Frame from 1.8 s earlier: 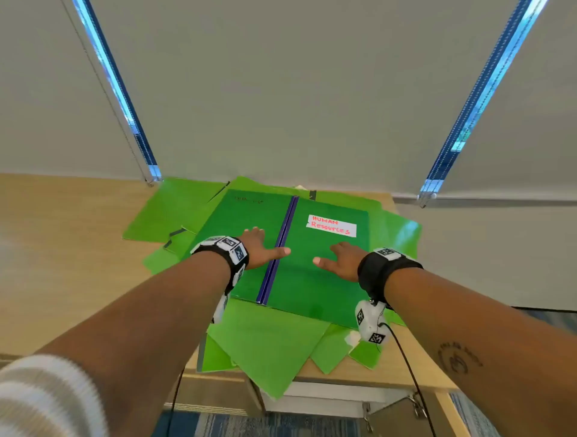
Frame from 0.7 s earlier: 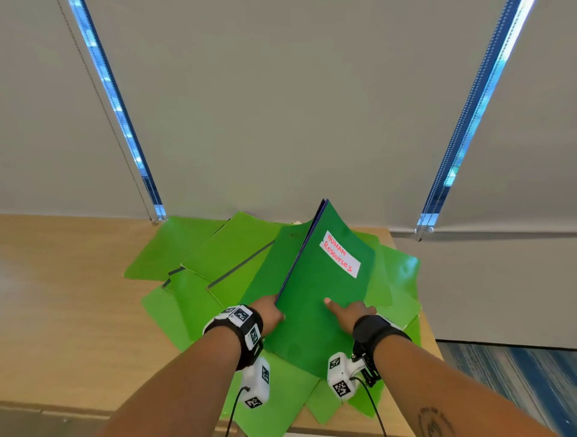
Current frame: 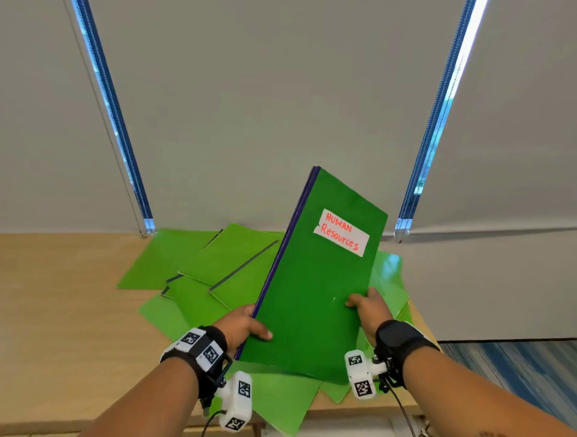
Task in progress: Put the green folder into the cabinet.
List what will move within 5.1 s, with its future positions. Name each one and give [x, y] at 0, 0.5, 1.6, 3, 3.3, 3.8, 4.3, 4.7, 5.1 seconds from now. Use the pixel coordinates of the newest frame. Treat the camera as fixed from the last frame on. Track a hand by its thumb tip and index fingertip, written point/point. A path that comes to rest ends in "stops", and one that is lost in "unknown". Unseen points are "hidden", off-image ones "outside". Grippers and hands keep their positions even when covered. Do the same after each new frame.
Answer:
dark green folder labeled Human Resources: [316, 278] [314, 277] outside [301, 418] [299, 409] [304, 431] stops
large light green folder with black spine: [284, 396] [284, 396] [284, 396] [284, 396] [284, 396] [284, 396] [284, 396] [284, 396] [296, 368]
left hand: [267, 342]/[273, 324] [269, 354]/[275, 329] outside outside outside outside [292, 433]/[293, 434] outside outside
right hand: [344, 302]/[354, 296] [355, 310]/[354, 291] outside [321, 432]/[332, 425] outside/[325, 408] outside/[317, 413] outside/[297, 423] [308, 410]/[309, 409] [328, 400]/[341, 384]

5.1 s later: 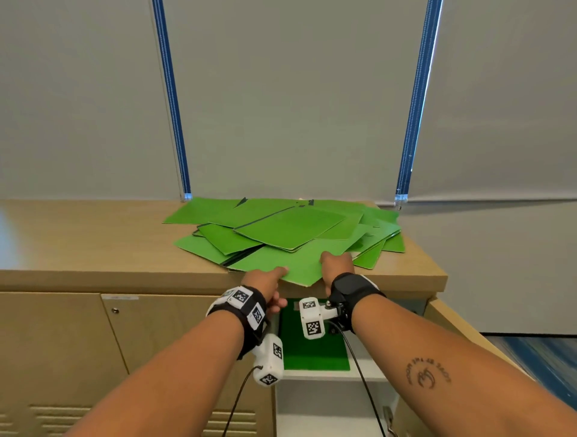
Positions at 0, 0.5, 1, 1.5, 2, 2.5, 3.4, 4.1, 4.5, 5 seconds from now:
large light green folder with black spine: [302, 259] [342, 273] [343, 281] [367, 240] [391, 199] [357, 175] [301, 248] [327, 383] [338, 359] [318, 335]
left hand: [288, 267]/[281, 287] [323, 277]/[322, 263] [309, 264]/[300, 252] [280, 255]/[273, 246] [283, 247]/[274, 243] [270, 213]/[275, 207] [252, 270]/[250, 270] [273, 392]/[278, 393] [309, 391]/[294, 371] [298, 380]/[296, 364]
right hand: [324, 258]/[337, 259] [359, 274]/[359, 275] [387, 282]/[381, 271] [419, 255]/[410, 240] [436, 237]/[434, 222] [404, 215]/[397, 199] [350, 282]/[346, 274] [365, 423]/[362, 410] [371, 377]/[372, 365] [341, 357]/[349, 343]

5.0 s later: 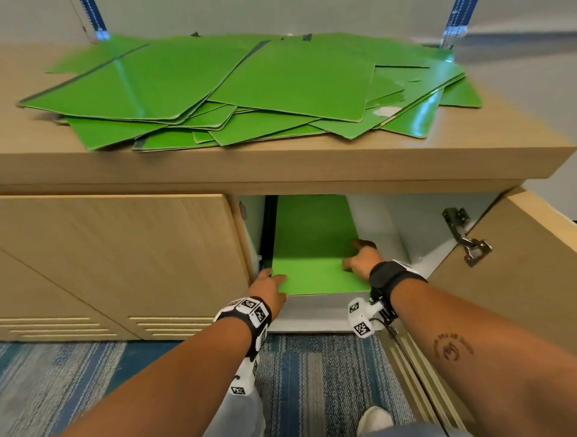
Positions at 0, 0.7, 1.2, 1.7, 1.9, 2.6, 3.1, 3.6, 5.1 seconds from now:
large light green folder with black spine: [314, 243] [304, 235] [306, 250] [306, 250] [306, 250] [306, 250] [306, 250] hidden hidden
green folder with gray spine: [144, 81] [144, 81] [144, 81] [144, 81] [144, 81] [246, 45] outside [312, 185] [312, 242]
left hand: [285, 295]/[283, 275] [272, 283]/[283, 258] [295, 234]/[291, 228] [230, 81]/[223, 90] [194, 107]/[152, 74] [293, 47]/[267, 88] outside [195, 156]/[203, 152] [298, 284]/[283, 255]
right hand: [342, 266]/[353, 247] [311, 282]/[322, 244] [300, 239]/[305, 212] [263, 130]/[273, 137] [246, 94]/[264, 86] [284, 38]/[286, 42] [364, 22]/[367, 25] [384, 230]/[364, 197] [352, 253]/[354, 251]

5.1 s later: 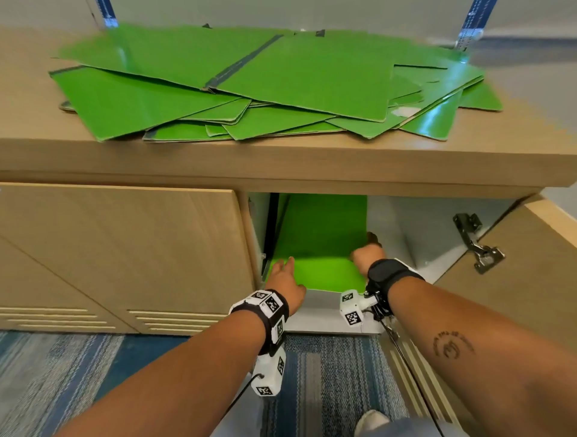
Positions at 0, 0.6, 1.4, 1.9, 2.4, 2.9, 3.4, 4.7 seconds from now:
green folder with gray spine: [322, 243] [302, 229] hidden hidden hidden hidden hidden hidden
green folder with dark spine: [311, 77] [311, 77] [311, 77] [311, 77] [340, 99] [333, 125] outside [343, 307]
left hand: [302, 284]/[288, 254] [292, 284]/[280, 258] [299, 232]/[304, 216] [297, 75]/[302, 95] [281, 87]/[226, 60] [273, 101]/[232, 76] outside [266, 293]/[269, 287]
right hand: [358, 255]/[359, 253] [334, 250]/[348, 233] [303, 227]/[295, 217] [311, 99]/[305, 92] [331, 176]/[340, 125] [381, 122]/[426, 105] outside/[435, 19] [404, 312]/[388, 297]

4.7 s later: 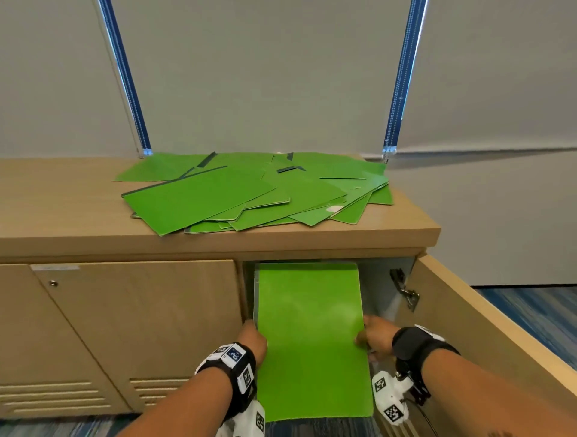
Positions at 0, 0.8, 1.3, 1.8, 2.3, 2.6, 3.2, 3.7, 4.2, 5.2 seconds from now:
green folder with dark spine: [311, 341] [303, 302] [289, 293] [286, 298] [286, 298] [286, 298] [286, 298] hidden hidden hidden
plain green folder with gray spine: [198, 198] [198, 198] [198, 198] [198, 198] [198, 198] [198, 198] [259, 194] [289, 260] [302, 312] [291, 292]
left hand: [255, 336]/[258, 332] [276, 323]/[269, 311] [270, 336]/[277, 317] [281, 296]/[275, 290] [256, 222]/[258, 231] [203, 229]/[188, 208] [273, 216]/[268, 218] [226, 242]/[228, 245] [247, 299]/[250, 304] [285, 337]/[280, 311]
right hand: [357, 343]/[346, 333] [338, 305]/[337, 302] [318, 298]/[325, 291] [292, 284]/[297, 266] [277, 237]/[275, 241] [266, 220]/[268, 208] [292, 204]/[303, 196] [339, 262]/[329, 250] [345, 310]/[341, 306] [329, 300]/[330, 294]

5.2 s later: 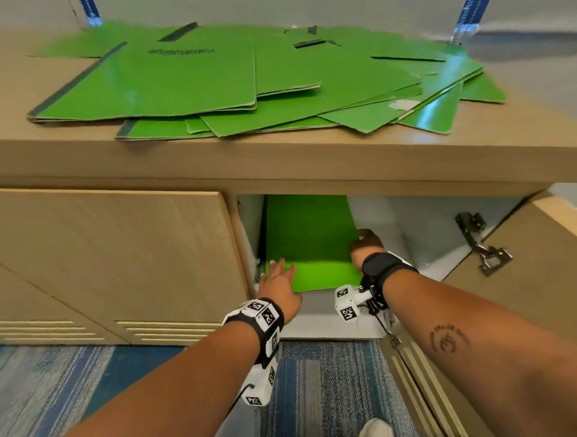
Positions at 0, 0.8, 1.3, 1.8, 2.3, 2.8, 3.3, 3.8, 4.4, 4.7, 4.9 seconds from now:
green folder with black scribble: [158, 81] [158, 81] [158, 81] [158, 81] [245, 127] [309, 158] [330, 210] [330, 264] [339, 272] [324, 253] [316, 247]
left hand: [297, 292]/[292, 259] [299, 278]/[287, 248] [265, 191]/[271, 187] [221, 147]/[217, 91] [319, 201]/[315, 149] [194, 117]/[162, 115] [230, 190]/[241, 185] [257, 263]/[261, 257] [288, 267]/[282, 248] [282, 273]/[269, 256] [281, 270]/[266, 255]
right hand: [356, 246]/[357, 237] [330, 256]/[339, 231] [285, 197]/[273, 185] [272, 126]/[271, 96] [335, 99]/[340, 104] [428, 163]/[412, 131] [445, 238]/[432, 214] [411, 303]/[391, 279] [401, 295]/[394, 278] [382, 261]/[377, 256] [366, 254]/[363, 247]

